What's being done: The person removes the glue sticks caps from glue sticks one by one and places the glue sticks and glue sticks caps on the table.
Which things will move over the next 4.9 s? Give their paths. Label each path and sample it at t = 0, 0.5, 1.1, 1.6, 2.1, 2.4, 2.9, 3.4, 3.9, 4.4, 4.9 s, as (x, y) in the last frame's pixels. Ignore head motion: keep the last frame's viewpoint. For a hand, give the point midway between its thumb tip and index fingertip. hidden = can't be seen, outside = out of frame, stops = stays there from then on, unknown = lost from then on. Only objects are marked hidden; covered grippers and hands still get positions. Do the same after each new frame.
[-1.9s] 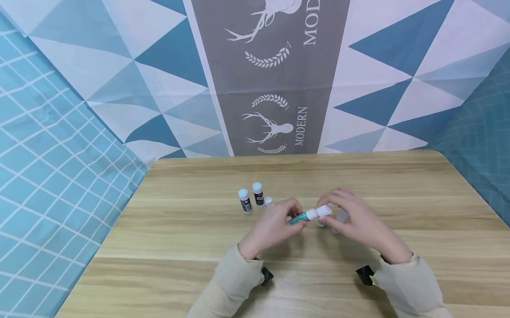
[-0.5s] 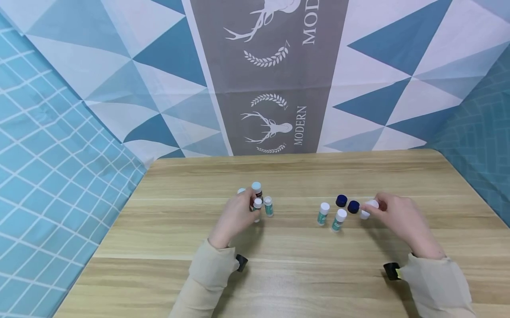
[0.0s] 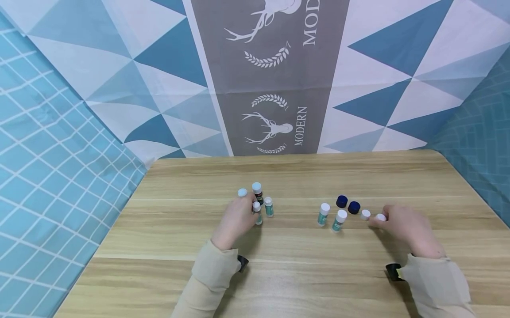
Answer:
teal glue stick: (323, 217) (323, 217) (323, 217) (323, 217) (323, 217) (323, 217) (323, 217) (322, 218) (315, 219) (310, 219) (304, 216)
left hand: (251, 211) (250, 211) (253, 208) (255, 203) (269, 200) (289, 210) (310, 216) (319, 220) (315, 220) (310, 220) (306, 218)
right hand: (376, 228) (377, 229) (378, 231) (373, 219) (338, 210) (322, 210) (322, 212) (321, 213) (319, 216) (315, 217) (312, 215)

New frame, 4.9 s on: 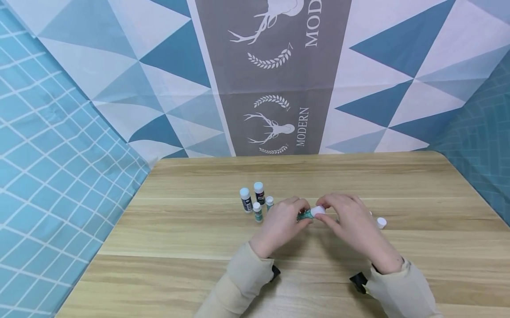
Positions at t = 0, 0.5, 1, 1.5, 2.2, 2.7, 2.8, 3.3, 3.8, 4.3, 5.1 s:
teal glue stick: (305, 215) (302, 209) (293, 203) (290, 207) stops
white glue stick cap: (318, 211) (325, 206) (342, 200) (368, 197) (361, 220) (357, 225) (357, 225) (357, 226) hidden hidden hidden
teal glue stick: (339, 225) (339, 225) (339, 225) (339, 225) (339, 225) (339, 225) (339, 225) (339, 225) (339, 225) (338, 226) (318, 225)
white glue stick cap: (343, 214) (343, 214) (343, 214) (343, 214) (343, 214) (343, 214) (343, 214) (343, 214) (343, 214) (342, 215) (329, 216)
left hand: (308, 217) (299, 212) (291, 207) (286, 212) (283, 215) (283, 216) (283, 214) (285, 211) (293, 203) (305, 213) (318, 226)
right hand: (313, 213) (320, 209) (338, 203) (364, 197) (356, 223) (354, 229) (354, 229) (348, 219) (337, 214) (334, 219) (320, 222)

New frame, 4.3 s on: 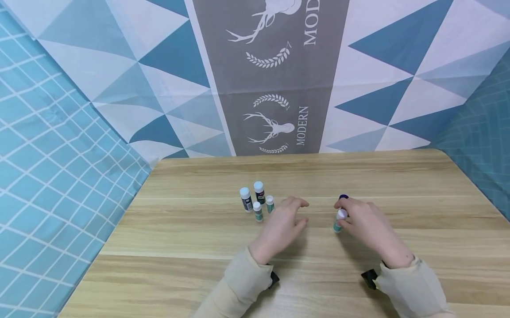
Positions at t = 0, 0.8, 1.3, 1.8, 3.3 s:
teal glue stick: (338, 225) (317, 224) (311, 222) (304, 224) (276, 220)
white glue stick cap: (342, 214) (328, 215) (324, 216) (319, 220) (332, 234)
left hand: (304, 213) (317, 225) (314, 227) (306, 228) (272, 225)
right hand: (333, 218) (320, 221) (315, 221) (311, 225) (326, 240)

